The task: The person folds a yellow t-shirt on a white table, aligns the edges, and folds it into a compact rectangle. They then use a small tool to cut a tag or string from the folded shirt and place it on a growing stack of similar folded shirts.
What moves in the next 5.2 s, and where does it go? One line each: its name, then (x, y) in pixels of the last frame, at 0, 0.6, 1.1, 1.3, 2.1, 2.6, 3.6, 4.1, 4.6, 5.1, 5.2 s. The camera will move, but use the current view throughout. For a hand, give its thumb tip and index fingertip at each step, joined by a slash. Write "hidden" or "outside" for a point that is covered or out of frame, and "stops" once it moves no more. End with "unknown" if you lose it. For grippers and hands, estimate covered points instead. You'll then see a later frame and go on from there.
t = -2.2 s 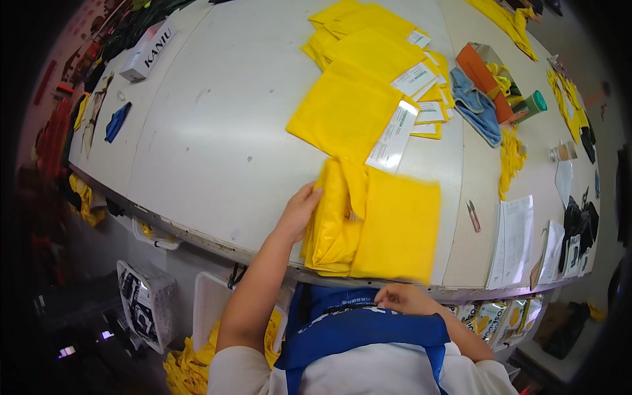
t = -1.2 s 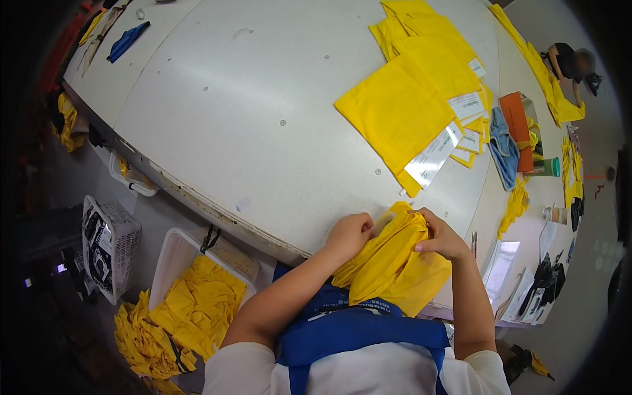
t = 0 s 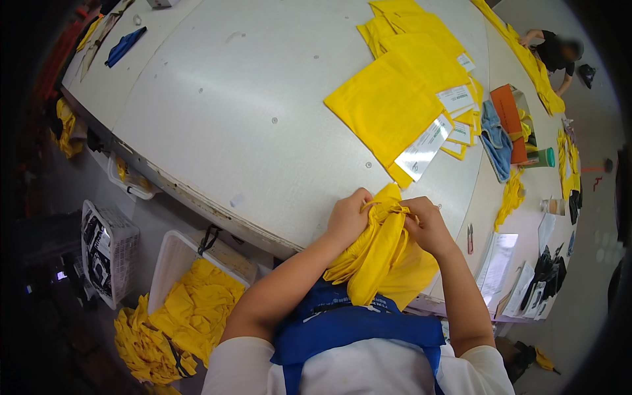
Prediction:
yellow t-shirt: (383, 251) (381, 248) (377, 247) (372, 250) (381, 246) (403, 230) (389, 224) (385, 225) (381, 228) (374, 222) (371, 221)
left hand: (373, 205)/(368, 204) (357, 218)/(355, 212) (357, 210)/(355, 205) (343, 205)/(342, 200) (335, 244)/(339, 243) (353, 226)/(356, 228) (337, 239)/(333, 216) (329, 240)/(326, 228) (332, 243)/(328, 238) (323, 240)/(319, 236) (321, 239)/(318, 235)
right hand: (403, 220)/(399, 205) (387, 221)/(386, 208) (376, 214)/(381, 191) (370, 210)/(369, 201) (375, 201)/(377, 190) (366, 266)/(377, 247) (348, 251)/(350, 239) (348, 255)/(351, 231) (347, 259)/(348, 239) (337, 250)/(341, 228) (342, 255)/(356, 228)

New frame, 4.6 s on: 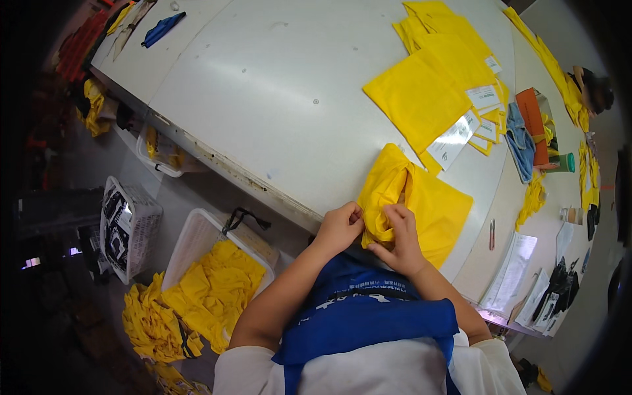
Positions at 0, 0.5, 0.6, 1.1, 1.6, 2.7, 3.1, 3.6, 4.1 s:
yellow t-shirt: (412, 207) (404, 202) (403, 201) (403, 201) (401, 202) (401, 211) (404, 212) (413, 221) (411, 206)
left hand: (363, 220)/(359, 216) (354, 217)/(351, 213) (353, 216)/(350, 212) (354, 218)/(351, 214) (357, 227)/(353, 221) (364, 180)/(360, 182) (377, 192)/(372, 190) (366, 221)/(363, 213) (377, 207)/(371, 203)
right hand: (377, 235)/(381, 214) (368, 227)/(373, 205) (372, 233)/(388, 205) (370, 234)/(371, 223) (358, 240)/(357, 235) (377, 202)/(377, 176) (376, 194)/(377, 171) (392, 216)/(399, 194) (379, 217)/(380, 194)

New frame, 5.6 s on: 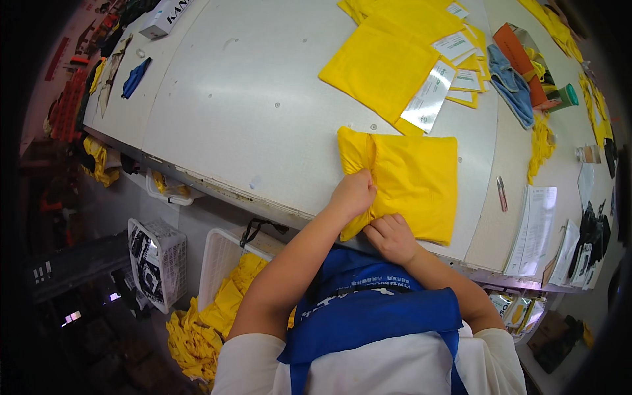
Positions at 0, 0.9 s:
left hand: (374, 187)/(367, 186) (368, 222)/(361, 223)
right hand: (372, 238)/(369, 231) (369, 223)/(367, 216)

